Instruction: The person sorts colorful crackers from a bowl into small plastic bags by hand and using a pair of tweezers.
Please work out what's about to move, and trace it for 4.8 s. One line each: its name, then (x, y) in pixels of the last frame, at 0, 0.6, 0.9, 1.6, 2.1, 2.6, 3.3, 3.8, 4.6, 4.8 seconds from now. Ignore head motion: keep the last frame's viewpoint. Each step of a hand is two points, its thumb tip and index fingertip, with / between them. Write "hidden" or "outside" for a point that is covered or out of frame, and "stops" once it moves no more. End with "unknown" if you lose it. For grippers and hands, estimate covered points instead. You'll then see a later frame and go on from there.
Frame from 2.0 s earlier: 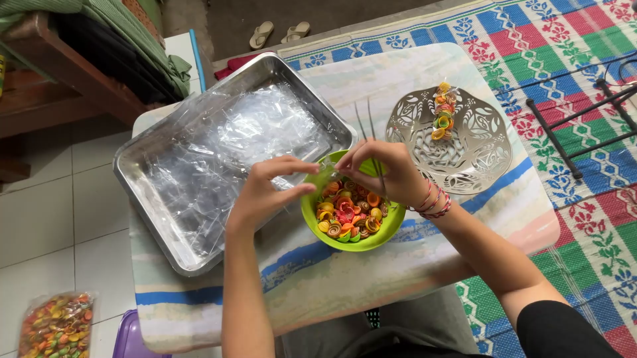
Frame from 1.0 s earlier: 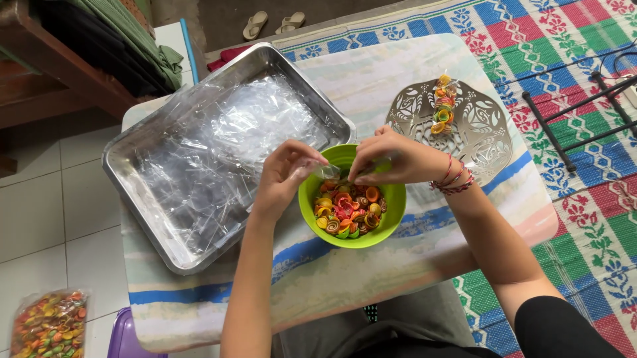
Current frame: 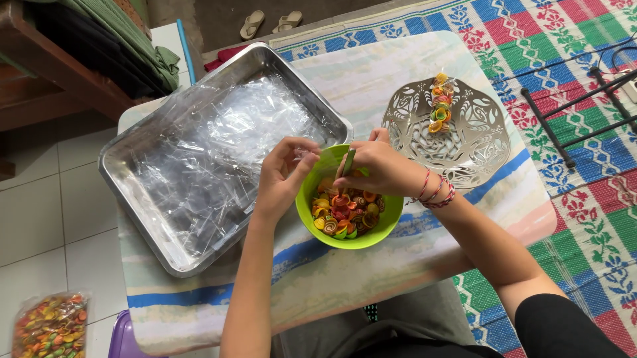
metal tweezers: (346, 167) (381, 131) (384, 131) (364, 153) (363, 157) (377, 148) (356, 155) (355, 155) (402, 150) (396, 164)
small clear plastic bag: (307, 162) (315, 176) (321, 177) (326, 180) (332, 180) (332, 179) (328, 173) (329, 173) (330, 177) (330, 178)
left hand: (317, 156)/(317, 142) (314, 160)/(321, 161) (331, 161)/(335, 156) (336, 170)/(317, 129) (339, 176)/(329, 137) (337, 169)/(324, 130) (334, 167)/(292, 116) (331, 166)/(297, 119) (339, 170)/(306, 121) (340, 172)/(308, 122)
right hand: (334, 183)/(337, 182) (363, 142)/(361, 149) (366, 138)/(365, 147) (345, 162)/(338, 149) (346, 164)/(339, 158) (355, 156)/(344, 148) (344, 164)/(352, 163) (344, 162)/(354, 163) (376, 149)/(376, 147) (367, 162)/(367, 161)

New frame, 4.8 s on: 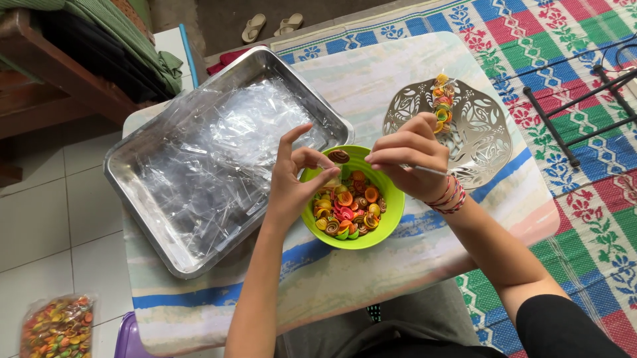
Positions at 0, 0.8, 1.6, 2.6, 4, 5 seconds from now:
left hand: (341, 172)/(309, 123) (339, 180)/(320, 127) (342, 183)/(327, 132) (337, 176)/(340, 165) (341, 174)/(341, 168) (341, 174)/(340, 172)
right hand: (367, 163)/(368, 162) (362, 170)/(360, 169) (377, 160)/(373, 157) (379, 155)/(377, 154) (377, 163)/(375, 159) (377, 169)/(376, 164)

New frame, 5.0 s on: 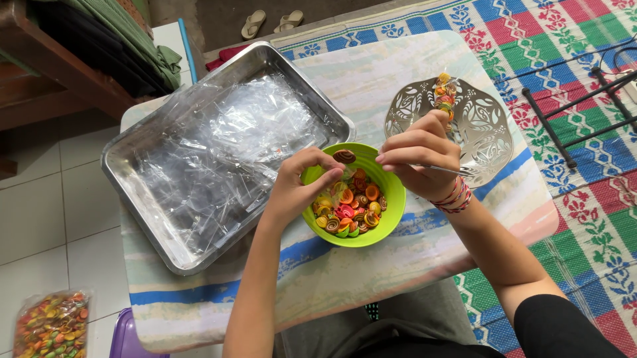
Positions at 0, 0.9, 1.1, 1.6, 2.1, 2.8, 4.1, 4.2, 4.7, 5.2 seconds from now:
metal tweezers: (412, 164) (400, 171) (392, 171) (400, 158) (397, 152) (391, 161) (389, 126) (400, 133) (376, 169) (385, 158)
small clear plastic bag: (335, 180) (334, 180) (337, 179) (337, 175) (337, 176) (338, 174) (321, 159) (319, 164) (321, 164) (324, 164)
brown spiral cracker: (343, 156) (338, 162) (336, 166) (331, 165) hidden hidden hidden hidden hidden hidden
left hand: (343, 170)/(343, 168) (342, 170)/(342, 168) (342, 169)/(345, 166) (340, 168)/(345, 158) (344, 170)/(345, 163) (345, 171)/(348, 162) (325, 149)/(327, 149) (329, 147)/(328, 149) (323, 147)/(322, 148) (323, 148)/(328, 147)
right hand: (381, 165)/(380, 161) (368, 172)/(366, 169) (362, 174)/(361, 170) (378, 163)/(373, 157) (374, 154)/(372, 152) (361, 162)/(360, 161) (373, 139)/(374, 127) (377, 146)/(376, 140) (358, 176)/(374, 174) (364, 158)/(379, 159)

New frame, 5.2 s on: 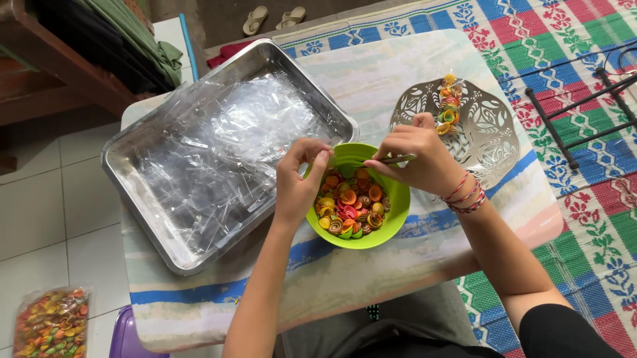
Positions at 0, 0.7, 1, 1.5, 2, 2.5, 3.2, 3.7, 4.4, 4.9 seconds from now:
metal tweezers: (388, 161) (397, 149) (424, 141) (408, 169) (403, 175) (399, 173) (422, 164) (367, 185) (367, 176) (407, 151)
small clear plastic bag: (326, 167) (327, 167) (334, 162) (340, 165) (339, 166) (338, 167) (328, 166) (321, 166) (323, 167) (329, 165)
green cracker: (347, 172) (350, 172) (361, 141) (353, 150) (347, 150) (342, 152) (328, 171) (323, 172) (323, 172) hidden
left hand: (325, 151)/(330, 150) (330, 151)/(333, 148) (337, 156)/(339, 153) (343, 159)/(345, 155) (344, 160)/(343, 156) (345, 164)/(342, 147) (329, 149)/(333, 147) (321, 145)/(322, 145) (323, 147)/(325, 146) (332, 151)/(332, 151)
right hand: (367, 161)/(382, 162) (374, 155)/(376, 139) (409, 133)/(420, 134) (397, 163)/(403, 174) (387, 163)/(389, 174) (383, 164)/(384, 169) (403, 152)/(411, 153) (346, 186)/(356, 183) (353, 171)/(356, 172) (386, 155)/(392, 151)

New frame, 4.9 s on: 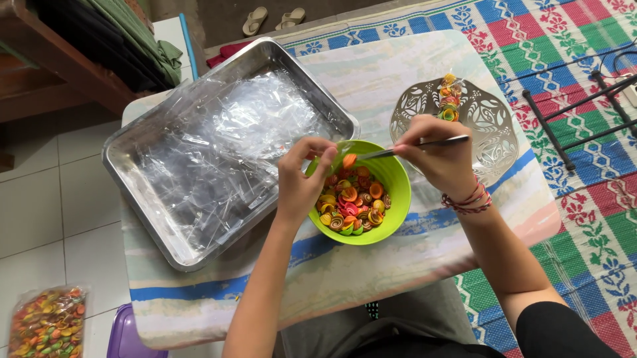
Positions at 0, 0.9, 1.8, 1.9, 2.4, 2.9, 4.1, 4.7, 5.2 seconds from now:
metal tweezers: (410, 148) (412, 154) (411, 151) (418, 148) (378, 165) (392, 149) (394, 168) (413, 157) (385, 175)
small orange cracker: (349, 160) (349, 142) (334, 166) (333, 169) (330, 167) (331, 167) hidden hidden hidden
red cracker: hidden hidden hidden hidden hidden (348, 156) (345, 145) (335, 162) (332, 163)
left hand: (337, 147)/(336, 147) (349, 160)/(344, 151) (340, 152)/(344, 145) (337, 149)/(340, 144) (330, 143)/(333, 141) (333, 145)/(333, 143) (353, 161)/(345, 147) (332, 149)/(338, 148) (328, 146)/(333, 146)
right hand: (390, 152)/(396, 148) (391, 146)/(399, 150) (395, 144)/(400, 146) (400, 140)/(405, 141) (360, 163)/(365, 163) (371, 147)/(367, 144) (382, 160)/(383, 169) (393, 145)/(396, 148) (363, 179)/(369, 178)

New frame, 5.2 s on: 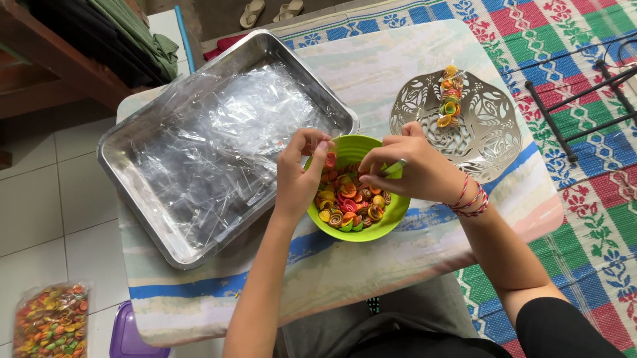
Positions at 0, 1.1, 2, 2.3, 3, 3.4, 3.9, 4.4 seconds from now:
metal tweezers: (383, 171) (401, 153) (421, 151) (414, 160) (404, 156) (390, 163) (372, 175) (375, 178)
small clear plastic bag: (327, 159) (331, 162) (344, 166) (342, 166) (337, 163) (327, 164) stops
large orange cracker: (348, 190) (347, 176) (357, 137) (351, 144) (335, 164) (326, 169) stops
left hand: (324, 142)/(330, 141) (337, 145)/(339, 146) (352, 163)/(350, 154) (352, 162)/(347, 152) (344, 150)/(346, 147) (331, 142)/(334, 141) (334, 142)/(335, 149) (337, 141)/(338, 144)
right hand: (361, 175)/(368, 175) (375, 158)/(378, 149) (396, 139)/(409, 145) (390, 149)/(398, 159) (384, 152)/(392, 148) (368, 162)/(369, 159) (354, 174)/(362, 170) (356, 182)/(369, 177)

